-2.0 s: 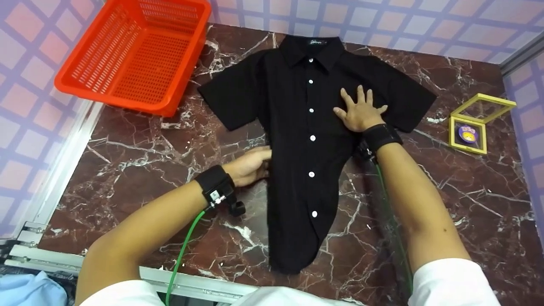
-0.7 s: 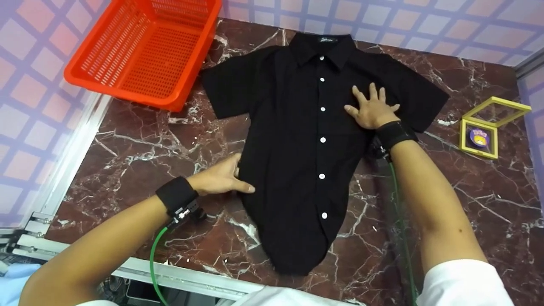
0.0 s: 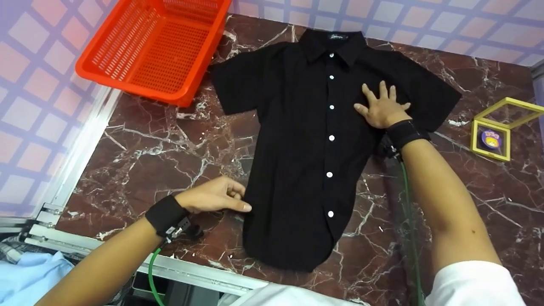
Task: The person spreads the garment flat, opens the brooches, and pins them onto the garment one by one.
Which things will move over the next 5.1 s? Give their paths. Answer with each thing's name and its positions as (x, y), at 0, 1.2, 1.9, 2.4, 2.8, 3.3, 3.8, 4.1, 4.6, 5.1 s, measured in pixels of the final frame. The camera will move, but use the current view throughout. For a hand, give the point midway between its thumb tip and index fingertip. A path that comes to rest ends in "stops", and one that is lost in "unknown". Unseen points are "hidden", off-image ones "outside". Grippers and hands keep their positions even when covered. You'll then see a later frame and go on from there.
left hand: (244, 202) (244, 134) (321, 95) (348, 115) (349, 114) (350, 109) (346, 108) unknown

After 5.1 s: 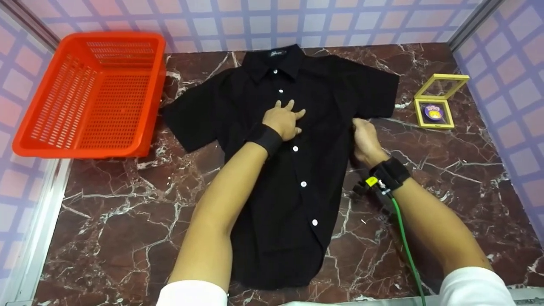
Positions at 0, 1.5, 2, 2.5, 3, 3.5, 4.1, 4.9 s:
right hand: (346, 117) (361, 166) (363, 177) (370, 179) (378, 207) (389, 220) (406, 234) (409, 241)

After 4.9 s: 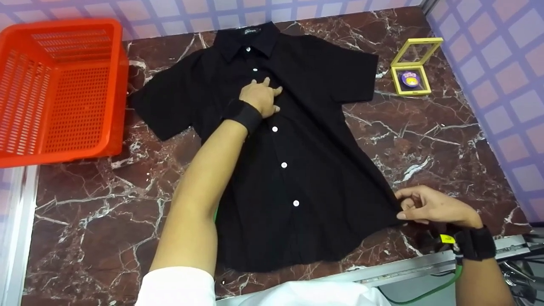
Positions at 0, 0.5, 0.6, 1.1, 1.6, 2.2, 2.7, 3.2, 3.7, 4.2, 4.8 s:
round purple and yellow brooch: (411, 79) (411, 79) (411, 79) (411, 79) (411, 79) (411, 79) (411, 79) (409, 78) (407, 78) (414, 68) (376, 70)
left hand: (278, 96) (272, 89) (262, 85) (196, 79) (193, 82) (194, 78) (193, 79) (194, 75) (222, 64) unknown
right hand: (394, 209) (388, 165) (384, 155) (347, 88) (332, 71) (338, 67) (340, 67) (384, 69) (401, 72) (407, 63) (372, 67)

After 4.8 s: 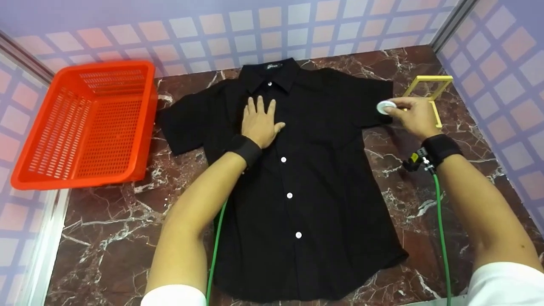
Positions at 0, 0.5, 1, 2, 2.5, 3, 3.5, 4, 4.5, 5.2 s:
round purple and yellow brooch: (386, 107) (369, 113) (359, 108) (341, 101) (332, 101) (327, 98) (323, 97) stops
right hand: (383, 103) (364, 109) (353, 104) (338, 97) (328, 98) (324, 95) stops

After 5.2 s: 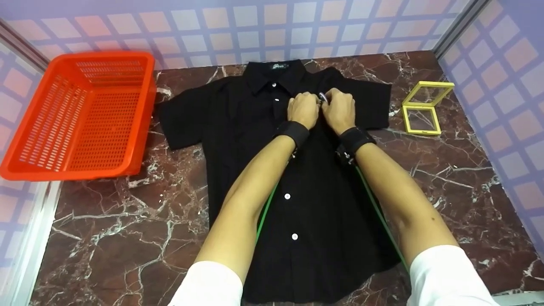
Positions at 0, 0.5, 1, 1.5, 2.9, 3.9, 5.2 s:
left hand: (315, 101) (315, 101) (315, 103) (310, 105) (295, 111) (294, 111) (291, 108)
right hand: (322, 96) (322, 94) (321, 93) (319, 96) (319, 100) (317, 100) (316, 105)

